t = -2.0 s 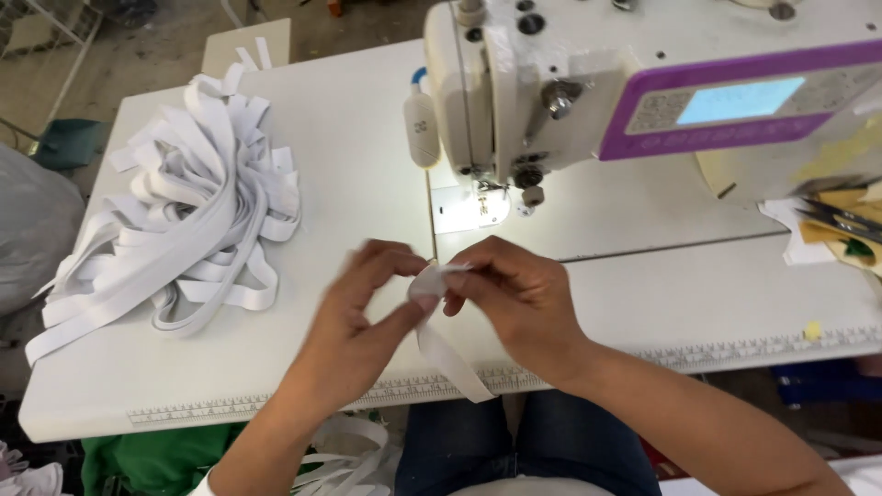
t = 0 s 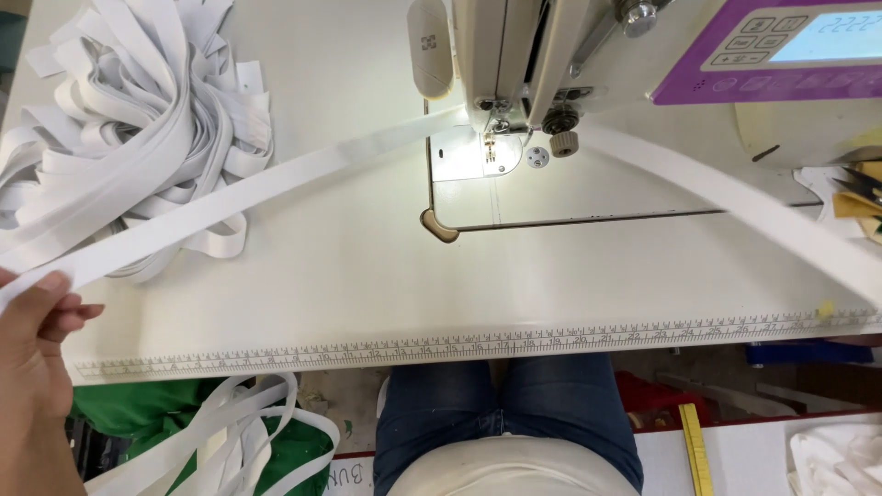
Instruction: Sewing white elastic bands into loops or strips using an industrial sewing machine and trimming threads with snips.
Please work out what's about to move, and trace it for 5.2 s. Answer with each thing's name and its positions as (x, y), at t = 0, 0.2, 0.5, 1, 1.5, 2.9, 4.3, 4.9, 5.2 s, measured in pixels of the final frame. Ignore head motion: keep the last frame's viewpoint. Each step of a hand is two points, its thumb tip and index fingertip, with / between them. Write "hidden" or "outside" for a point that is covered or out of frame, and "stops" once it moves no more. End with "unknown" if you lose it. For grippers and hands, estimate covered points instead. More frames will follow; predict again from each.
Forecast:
white elastic band: (413, 134) (419, 146) (393, 157) (361, 173) (368, 157) (379, 175) (378, 180) (372, 183) (369, 177)
left hand: (58, 273)/(28, 271) (118, 253)/(84, 249) (329, 229)/(373, 185) (476, 174)/(462, 201) (484, 171)/(474, 187) (494, 174)/(502, 191) (497, 170)/(505, 183) (487, 170)/(488, 189) (468, 163)/(479, 178)

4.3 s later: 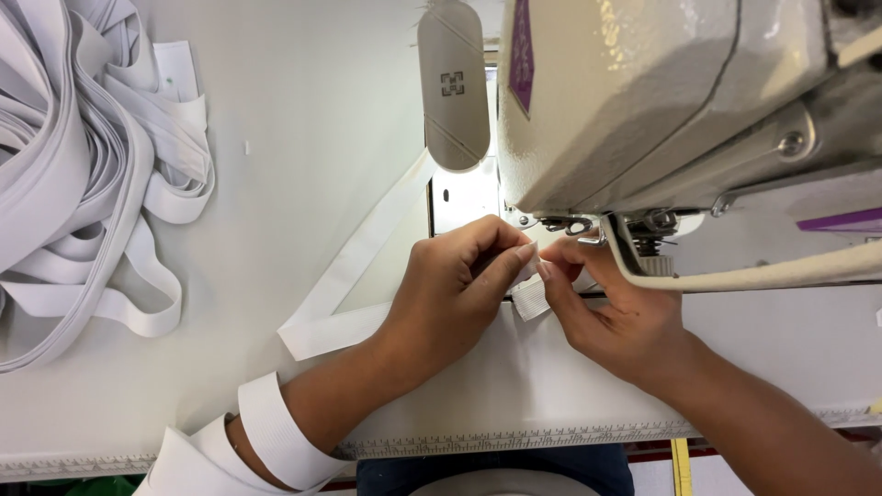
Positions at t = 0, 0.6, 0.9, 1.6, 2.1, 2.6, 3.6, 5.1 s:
white elastic band: (358, 251) (350, 258) (345, 244) (345, 248) (352, 248) (344, 244) (334, 264) (332, 253)
left hand: (523, 250)/(531, 264) (508, 245)/(507, 271) (484, 238)/(496, 254) (493, 241)/(487, 268) (510, 261)/(502, 280) (482, 236)/(493, 238) (490, 255)/(508, 244) (485, 266)/(513, 254)
right hand: (545, 267)/(548, 266) (610, 286)/(599, 302) (562, 230)/(571, 222) (573, 274)/(568, 261) (538, 264)/(532, 273) (634, 323)/(605, 290) (570, 282)/(557, 250) (556, 294)/(535, 250)

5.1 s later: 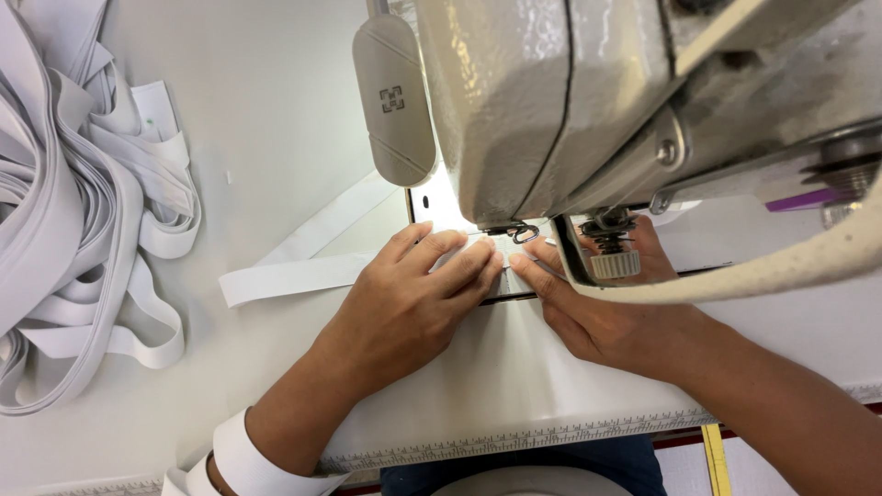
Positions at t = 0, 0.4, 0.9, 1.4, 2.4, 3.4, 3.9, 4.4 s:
white elastic band: (314, 274) (312, 275) (309, 277) (299, 246) (299, 266) (314, 268) (313, 262) (315, 258)
left hand: (466, 273)/(495, 258) (463, 273)/(490, 262) (466, 280)/(486, 262) (448, 223)/(452, 247) (423, 203)/(442, 217) (452, 244)/(481, 240) (461, 250)/(484, 234) (466, 258)/(484, 241)
right hand: (548, 291)/(521, 250) (540, 293)/(513, 258) (535, 287)/(509, 261) (533, 265)/(503, 230) (542, 268)/(512, 240) (540, 271)/(515, 234) (539, 273)/(509, 236) (541, 268)/(516, 230)

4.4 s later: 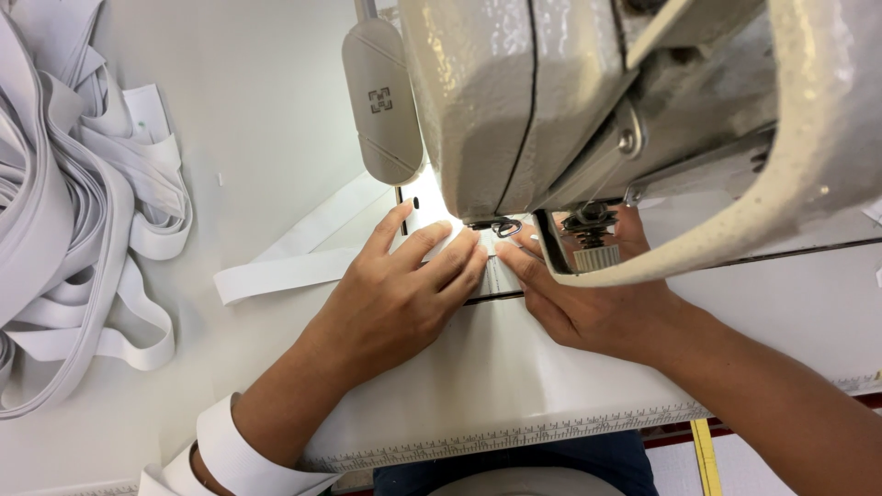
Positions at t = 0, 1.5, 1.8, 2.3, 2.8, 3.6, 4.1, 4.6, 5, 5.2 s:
white elastic band: (309, 269) (297, 283) (298, 281) (293, 279) (276, 276) (287, 275) (299, 270) stops
left hand: (460, 268)/(478, 251) (413, 232)/(432, 252) (416, 235)/(440, 249) (402, 236)/(441, 228) (393, 233)/(428, 216) (421, 236)/(446, 230) (450, 247)/(465, 247) (447, 252)/(467, 248) stops
right hand: (534, 277)/(510, 240) (529, 284)/(507, 244) (526, 285)/(507, 244) (542, 294)/(515, 255) (542, 301)/(514, 267) (541, 296)/(517, 259) (623, 229)/(531, 257) (543, 276)/(510, 256) (540, 274)/(506, 252) (579, 250)/(521, 262)

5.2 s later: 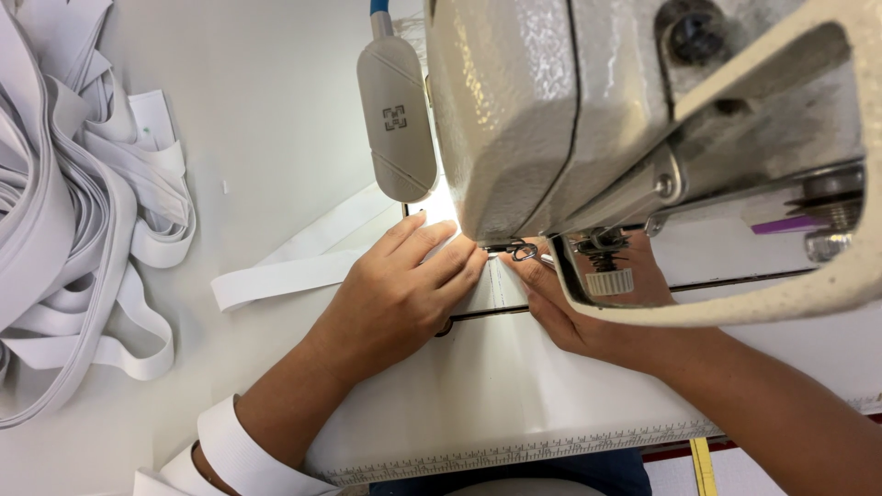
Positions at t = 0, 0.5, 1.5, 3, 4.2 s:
white elastic band: (306, 273) (305, 271) (305, 264) (303, 229) (302, 228)
left hand: (458, 261)/(476, 255) (459, 261)/(478, 252) (440, 250)/(454, 264) (434, 235)/(454, 242) (441, 248)/(460, 245)
right hand: (582, 257)/(525, 269) (552, 280)/(518, 266) (601, 237)/(527, 247) (605, 268)/(606, 263) (528, 253)/(553, 257)

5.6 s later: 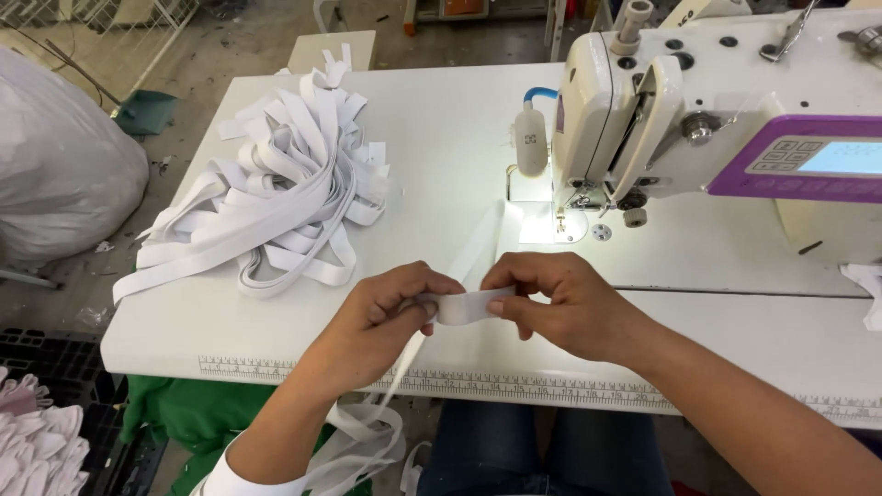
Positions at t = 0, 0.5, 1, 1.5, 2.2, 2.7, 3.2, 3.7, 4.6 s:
white elastic band: (462, 307) (491, 279) (502, 238) (498, 238) (495, 234) (501, 227) (497, 201) (498, 200) (508, 233)
left hand: (428, 306)/(460, 293) (503, 278)/(509, 280) (505, 228)/(513, 238) (506, 238)/(511, 244) (505, 223)/(509, 236) (497, 204)/(499, 197) (500, 212)/(515, 195) (498, 213)/(513, 194) (497, 219)/(504, 214)
right hand: (499, 300)/(479, 298) (525, 278)/(516, 285) (529, 239)/(525, 246) (528, 242)/(524, 249) (524, 244)/(520, 251) (527, 237)/(522, 244) (525, 233)/(518, 235) (523, 240)/(513, 240) (516, 247)/(510, 260)

